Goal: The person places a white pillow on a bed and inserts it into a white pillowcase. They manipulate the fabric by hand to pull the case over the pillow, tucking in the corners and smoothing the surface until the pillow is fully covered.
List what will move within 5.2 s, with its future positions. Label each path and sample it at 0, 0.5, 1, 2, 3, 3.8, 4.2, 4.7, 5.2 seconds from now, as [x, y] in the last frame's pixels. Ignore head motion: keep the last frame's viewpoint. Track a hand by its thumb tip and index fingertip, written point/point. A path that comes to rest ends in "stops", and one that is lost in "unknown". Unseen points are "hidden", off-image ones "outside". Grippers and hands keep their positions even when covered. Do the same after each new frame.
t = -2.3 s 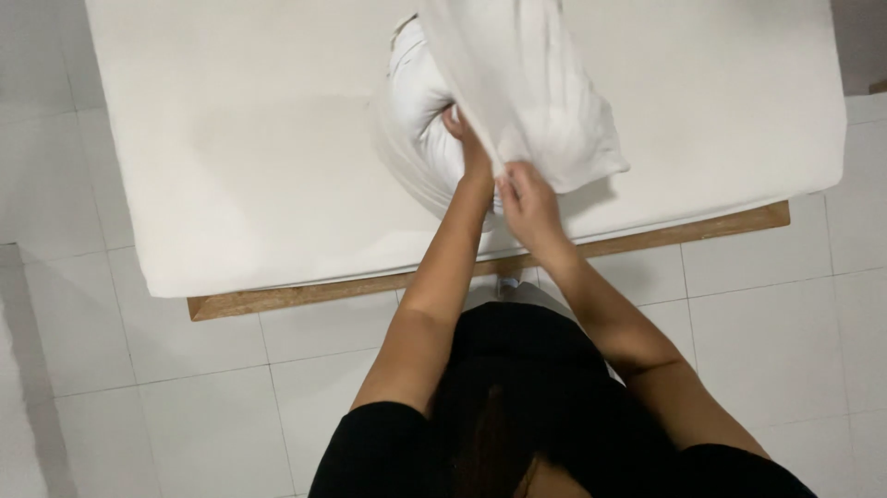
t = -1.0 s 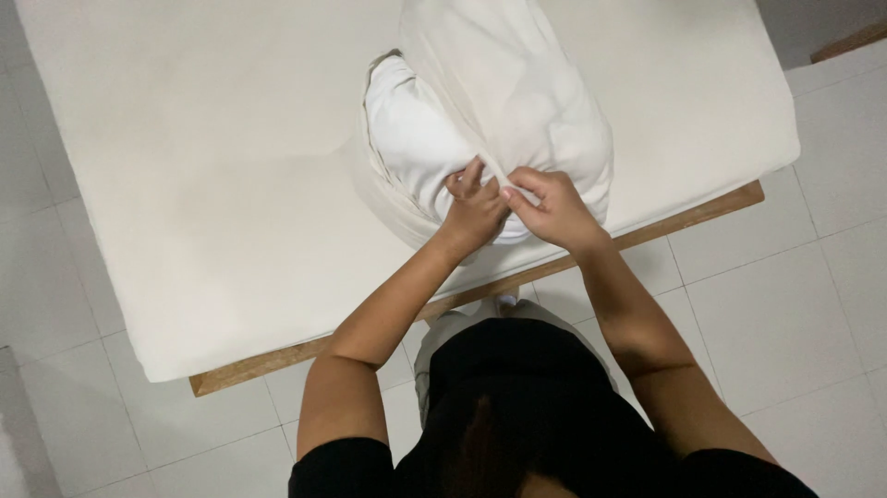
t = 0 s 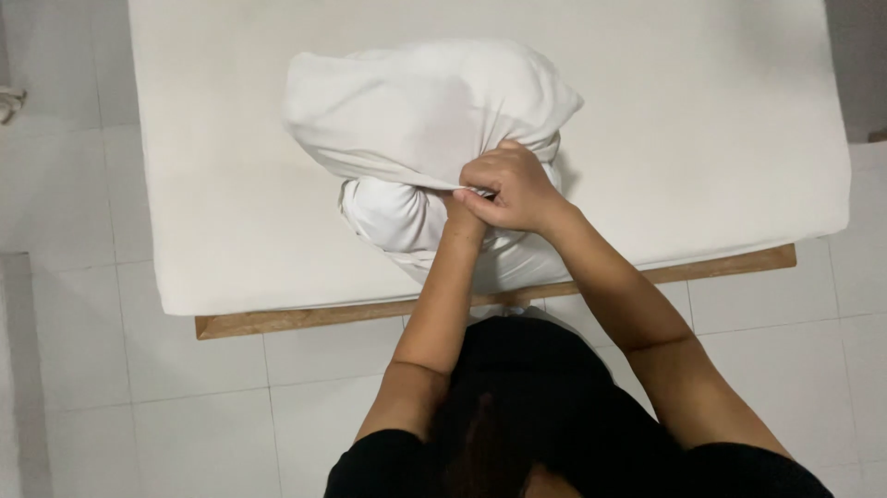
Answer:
white pillow: [402, 210] [476, 189] [498, 237] [506, 268] [500, 206] [472, 123] [479, 157] [464, 161] [456, 177]
white pillowcase: [437, 138] [508, 135] [517, 166] [506, 190] [496, 167] [482, 219] [482, 227] [472, 218] [467, 227]
left hand: [502, 174]/[499, 169] [548, 250]/[566, 237] [478, 196]/[484, 181] [457, 228]/[463, 214] [406, 243]/[395, 232] [404, 270]/[396, 266] [418, 282]/[414, 250] [487, 306]/[465, 263] [419, 312]/[387, 353]
right hand: [460, 194]/[477, 194] [528, 152]/[533, 161] [530, 218]/[527, 207] [558, 236]/[568, 233] [569, 215]/[580, 206] [580, 269]/[581, 266] [545, 269]/[557, 262] [500, 168]/[516, 139] [510, 169]/[514, 178]

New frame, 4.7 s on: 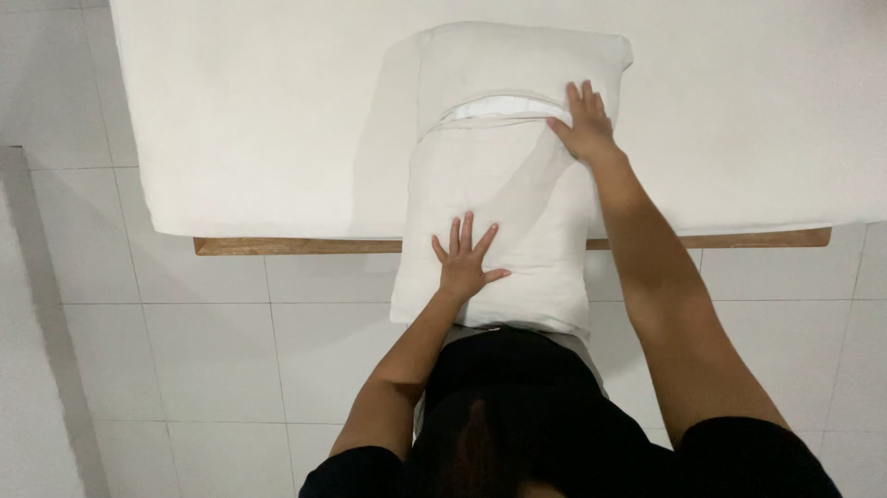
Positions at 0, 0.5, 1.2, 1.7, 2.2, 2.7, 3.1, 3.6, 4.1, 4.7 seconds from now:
white pillow: [506, 108] [493, 124] [489, 141] [485, 155] [483, 171] hidden hidden hidden hidden hidden
white pillowcase: [506, 177] [498, 184] [508, 118] [473, 111] [463, 120] [483, 168] [485, 150] stops
left hand: [509, 276]/[491, 227] [436, 271]/[399, 304] outside [471, 186]/[477, 163] [461, 194]/[455, 188] [471, 173]/[461, 173] [468, 195]/[458, 188] [473, 216]/[467, 218] [486, 218]/[483, 223] [502, 226]/[492, 217]
right hand: [547, 121]/[572, 84] [558, 123]/[560, 131] [554, 245]/[552, 241] [516, 176]/[510, 158] [509, 189]/[528, 190] [498, 172]/[509, 175] [544, 181]/[550, 167] [530, 186]/[539, 196] [503, 217]/[512, 218] [534, 212]/[548, 215]

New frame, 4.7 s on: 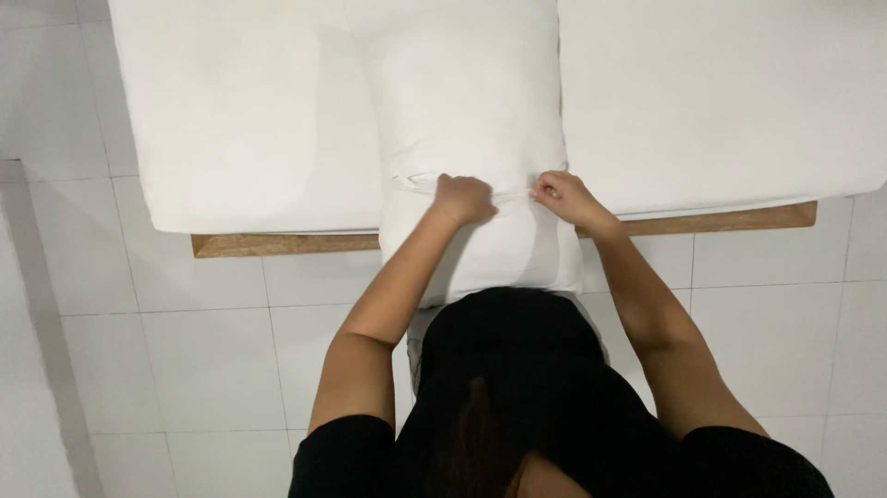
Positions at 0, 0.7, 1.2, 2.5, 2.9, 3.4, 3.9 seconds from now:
white pillowcase: [474, 138] [474, 140] [473, 139] [483, 147] [486, 149] [471, 154] [486, 114]
left hand: [495, 211]/[486, 202] [545, 208]/[547, 195] [509, 206]/[500, 202] [429, 210]/[426, 210] [423, 198]/[415, 206] [414, 188]/[397, 187] [421, 162]/[451, 148]
right hand: [527, 194]/[541, 197] [559, 199]/[561, 200] [555, 188]/[555, 188] [452, 212]/[454, 220] [559, 172]/[567, 173] [543, 184]/[552, 194] [511, 220]/[519, 209]

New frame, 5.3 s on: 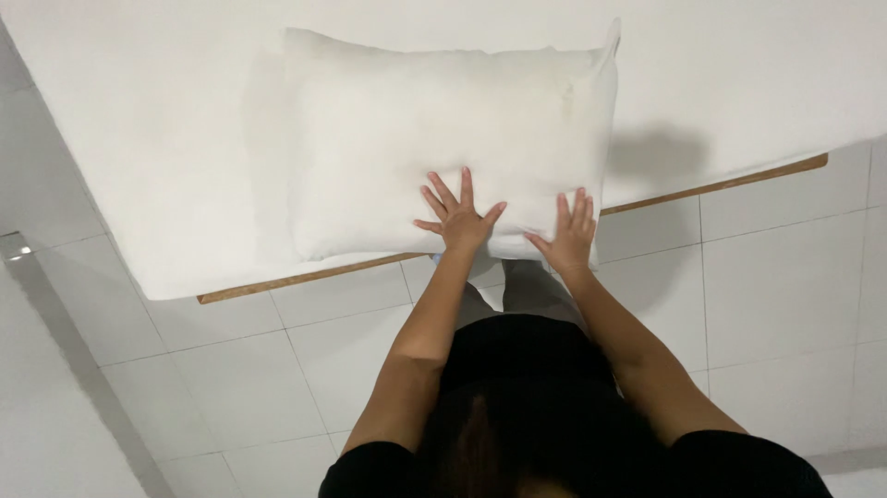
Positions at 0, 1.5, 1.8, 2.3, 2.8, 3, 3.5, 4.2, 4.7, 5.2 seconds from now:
white pillowcase: [452, 149] [420, 152] [423, 152] [426, 133] [422, 129] [427, 124] [441, 128] [464, 137] [457, 138] [450, 131]
left hand: [506, 205]/[466, 169] [515, 207]/[482, 163] [546, 279]/[557, 239] [513, 243]/[507, 215] [491, 221]/[470, 185] [512, 262]/[518, 228] [480, 193]/[479, 165] [475, 208]/[447, 179] [476, 206]/[445, 173] [581, 249]/[580, 201]
right hand: [526, 232]/[556, 194] [511, 135]/[515, 102] [572, 110]/[595, 100] [540, 251]/[541, 256] [550, 200]/[552, 175] [477, 214]/[470, 187] [477, 162]/[473, 135] [418, 101]/[418, 65] [614, 65]/[632, 69] [595, 197]/[603, 191]

